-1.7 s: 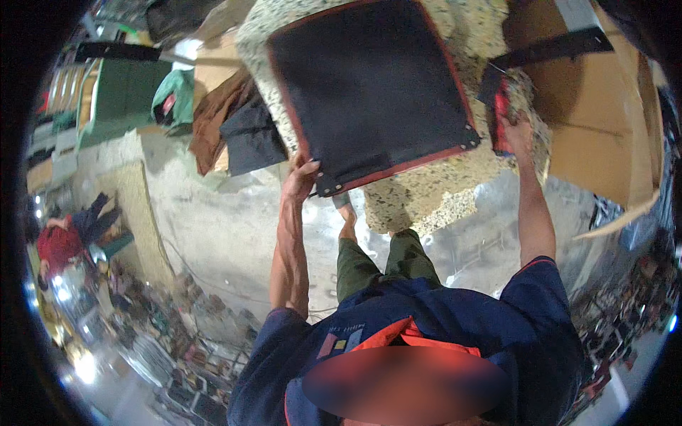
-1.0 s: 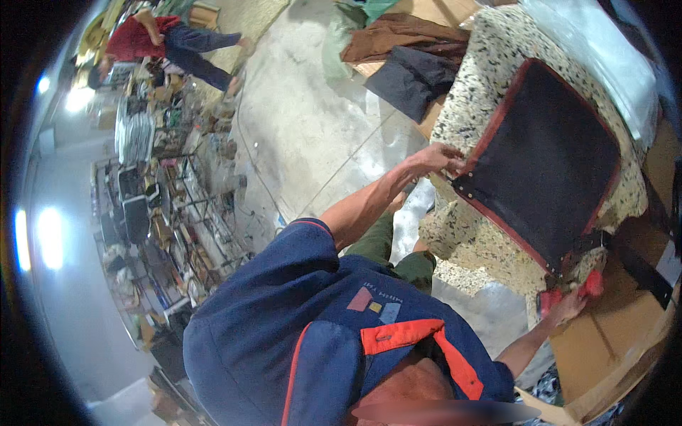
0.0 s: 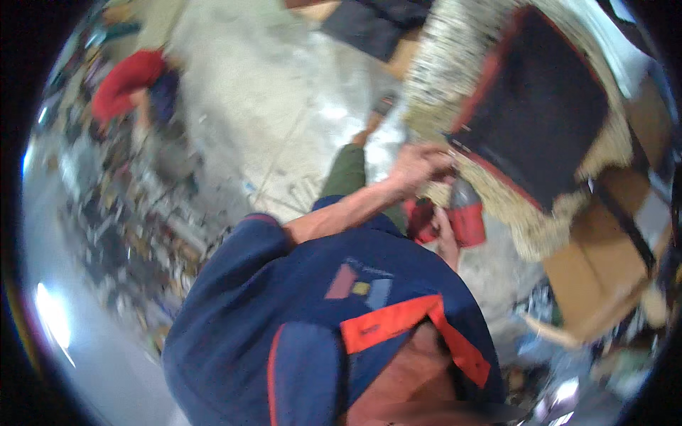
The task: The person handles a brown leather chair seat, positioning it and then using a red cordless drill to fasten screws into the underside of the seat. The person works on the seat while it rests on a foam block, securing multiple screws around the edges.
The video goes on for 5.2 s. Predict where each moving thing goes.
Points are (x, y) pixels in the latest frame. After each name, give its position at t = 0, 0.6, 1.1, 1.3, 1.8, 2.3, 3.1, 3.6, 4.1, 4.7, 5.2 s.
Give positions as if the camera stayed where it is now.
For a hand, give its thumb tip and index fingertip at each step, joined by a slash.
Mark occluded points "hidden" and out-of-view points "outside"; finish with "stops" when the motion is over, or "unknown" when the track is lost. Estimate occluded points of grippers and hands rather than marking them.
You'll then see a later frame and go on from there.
chair seat with brown leather trim and black underside: (533, 106) (533, 106) (528, 131) (531, 132) (528, 133) (528, 130) (532, 126) (533, 127) (530, 129) (534, 123) (537, 107)
red cordless drill: (452, 216) (447, 220) (455, 213) (463, 214) (467, 209) (478, 194) (473, 207) (482, 211) (474, 196) (483, 178) (490, 167)
small metal screw: (470, 151) (470, 151) (470, 151) (470, 151) (470, 151) (469, 154) (467, 158) (511, 140) stops
left hand: (448, 158)/(450, 155) (452, 160)/(454, 160) (448, 137)/(446, 134) (451, 137)/(450, 136) (451, 136)/(450, 134) (452, 136)/(450, 134) (466, 145)/(465, 156) (515, 142)/(509, 136) (454, 128)/(450, 127) (456, 140)/(450, 136) (459, 138)/(452, 134)
right hand: (441, 212)/(434, 208) (428, 213)/(437, 210) (443, 203)/(447, 203) (451, 204)/(450, 208) (460, 197)/(459, 202) (465, 190)/(481, 184) (458, 197)/(471, 195) (471, 198)/(482, 202) (459, 187)/(474, 183) (467, 170)/(482, 168) (474, 166)/(489, 159)

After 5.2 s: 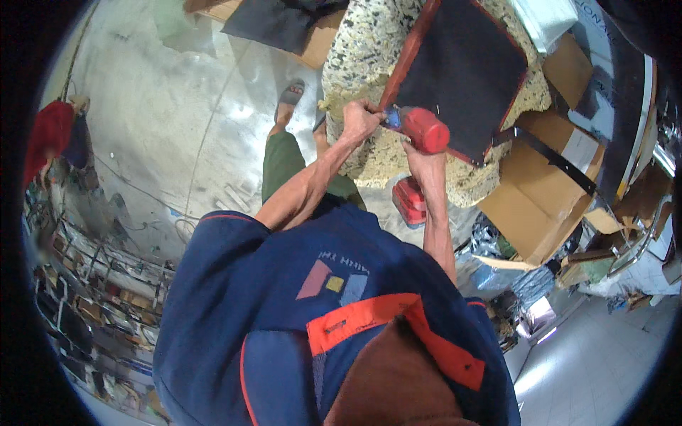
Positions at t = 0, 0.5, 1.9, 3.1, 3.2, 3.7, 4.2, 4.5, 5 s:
chair seat with brown leather trim and black underside: (458, 77) (460, 74) (456, 90) (456, 93) (457, 92) (458, 88) (457, 77) (461, 77) (460, 85)
red cordless drill: (421, 138) (422, 154) (406, 172) (407, 170) (407, 169) (410, 151) (411, 156) (410, 166) (402, 173)
left hand: (383, 116)/(375, 114) (397, 101)/(387, 104) (375, 109)/(370, 108) stops
right hand: (406, 141)/(418, 132) (407, 154)/(421, 144) (390, 172)/(395, 166) (390, 167)/(401, 158) (391, 167)/(402, 159) (396, 154)/(405, 152) (394, 159)/(404, 153) (392, 166)/(403, 159) (388, 171)/(389, 174)

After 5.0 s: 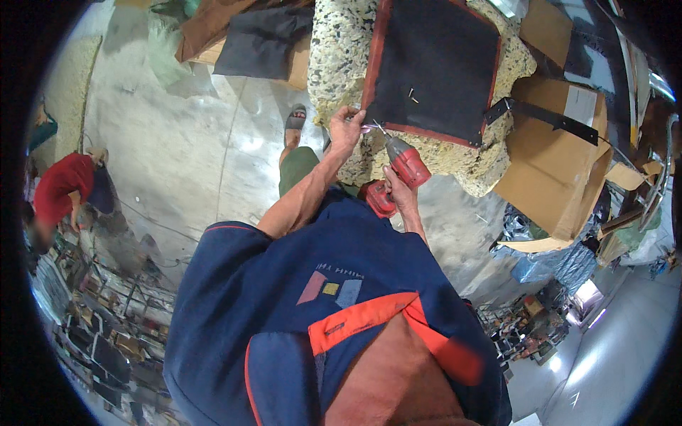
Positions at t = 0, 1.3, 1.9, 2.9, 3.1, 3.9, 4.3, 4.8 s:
chair seat with brown leather trim and black underside: (434, 69) (429, 85) (424, 93) stops
red cordless drill: (401, 168) (483, 117) (481, 122) stops
small metal screw: (377, 125) (518, 78) (521, 79) (524, 75) stops
right hand: (386, 168)/(389, 172) (481, 101)/(483, 98) (481, 107)/(477, 103) (478, 110)/(471, 105) stops

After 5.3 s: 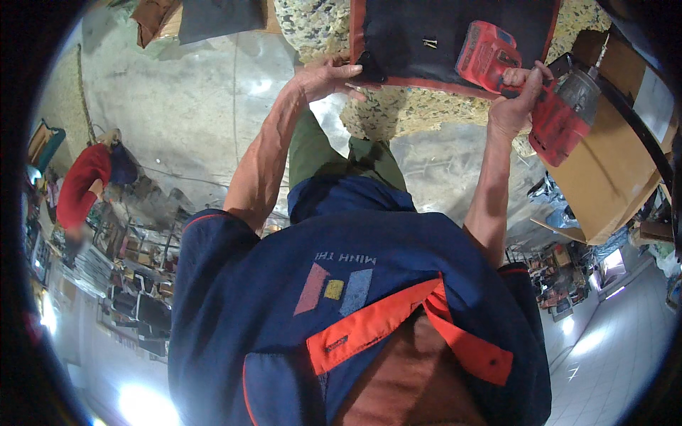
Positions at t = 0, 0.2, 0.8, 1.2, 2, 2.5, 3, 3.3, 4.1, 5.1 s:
chair seat with brown leather trim and black underside: (450, 34) (452, 33) (451, 32) (452, 38) (461, 47) (460, 62) (453, 55) (451, 52) (446, 37) (443, 28)
red cordless drill: (531, 89) (531, 89) (532, 90) (532, 93) (525, 143) (426, 170) (418, 158) (419, 158) (422, 146) (423, 139)
black triangular corner plate: (369, 70) (370, 70) (370, 70) (369, 69) (388, 69) (389, 70) (390, 71) (390, 72) (392, 74) (386, 73)
small metal screw: (606, 39) (606, 40) (608, 41) (608, 45) (600, 66) (421, 100) (406, 82) stops
left hand: (362, 65)/(363, 54) (362, 64)/(370, 60) (359, 62)/(366, 56) (357, 60)/(367, 57) (381, 64)/(378, 59) (379, 64)/(379, 60) (382, 65)/(381, 59) (382, 65)/(381, 60) (384, 67)/(383, 66) (369, 66)/(377, 64)
right hand: (535, 73)/(525, 63) (535, 72)/(524, 63) (535, 71)/(528, 60) (531, 71)/(531, 62) (511, 123)/(508, 110) (402, 161)/(408, 157) (397, 150)/(405, 152) (394, 153)/(411, 143) (401, 143)/(420, 129) (402, 138)/(419, 126)

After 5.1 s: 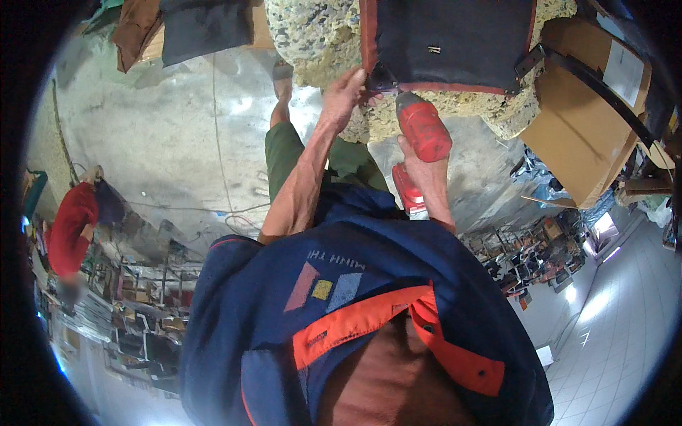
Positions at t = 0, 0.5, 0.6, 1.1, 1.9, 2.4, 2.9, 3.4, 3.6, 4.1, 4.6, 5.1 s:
chair seat with brown leather trim and black underside: (448, 38) (455, 53) (459, 59) (482, 80) (471, 70) (470, 55) (467, 52) (464, 21) stops
red cordless drill: (422, 136) (425, 134) (426, 135) (420, 136) (508, 122) (501, 108) (498, 110) (493, 105) (486, 101) (505, 112) (444, 152) (412, 174)
small metal screw: (435, 51) (435, 51) (435, 51) (435, 51) (435, 51) (435, 51) (435, 51) (436, 49) (437, 55) (438, 72) (438, 93) (391, 123)
left hand: (366, 74)/(370, 71) (363, 88)/(362, 81) (364, 90)/(361, 78) (357, 83)/(388, 43) (352, 88)/(383, 53) (345, 81)/(383, 52) (347, 82)/(382, 50) (422, 63)/(426, 48) (431, 79)/(430, 52) (434, 49)/(433, 42) (438, 68)/(433, 67) (381, 99)/(380, 98)
right hand: (403, 138)/(416, 124) (404, 139)/(416, 128) (406, 140)/(417, 127) (406, 142)/(415, 129) (502, 94)/(499, 97) (497, 85)/(493, 85) (491, 87)/(486, 89) (481, 93)/(484, 89) (477, 98)/(482, 90) (506, 102)/(503, 91) (429, 142)/(428, 128) (392, 171)/(395, 159)

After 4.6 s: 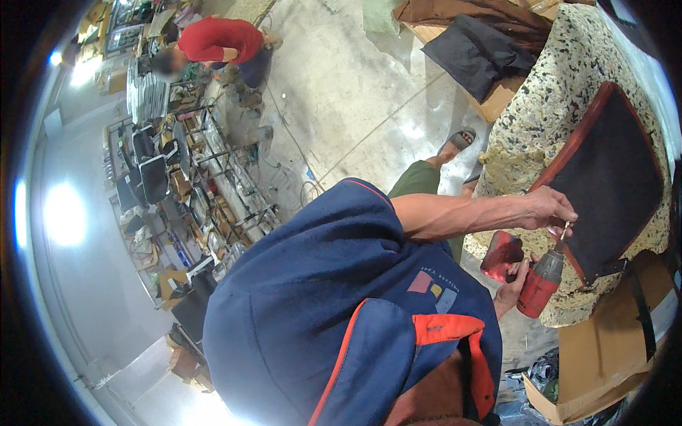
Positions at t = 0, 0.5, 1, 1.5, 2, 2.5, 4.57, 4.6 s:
chair seat with brown leather trim and black underside: (604, 181) (604, 181) (604, 181) (604, 181) (604, 181) (605, 190) (582, 218) (582, 218)
red cordless drill: (529, 277) (492, 277) (498, 264) (517, 248) (517, 237) (515, 236) (493, 273) (488, 272)
small metal screw: (565, 229) (527, 223) (533, 216) (537, 202) (542, 196) hidden (542, 193) (542, 193)
left hand: (573, 217)/(570, 215) (531, 208)/(529, 208) (538, 209)/(534, 210) (535, 198)/(537, 204) (532, 167)/(520, 178) (536, 169)/(517, 191) (498, 192)/(497, 192) (499, 193)/(498, 194)
right hand: (527, 262)/(532, 254) (484, 263)/(492, 258) (487, 253)/(511, 252) (507, 237)/(518, 238) (505, 232)/(509, 235) (503, 233)/(510, 233) (485, 260)/(492, 257) (480, 260)/(489, 256)

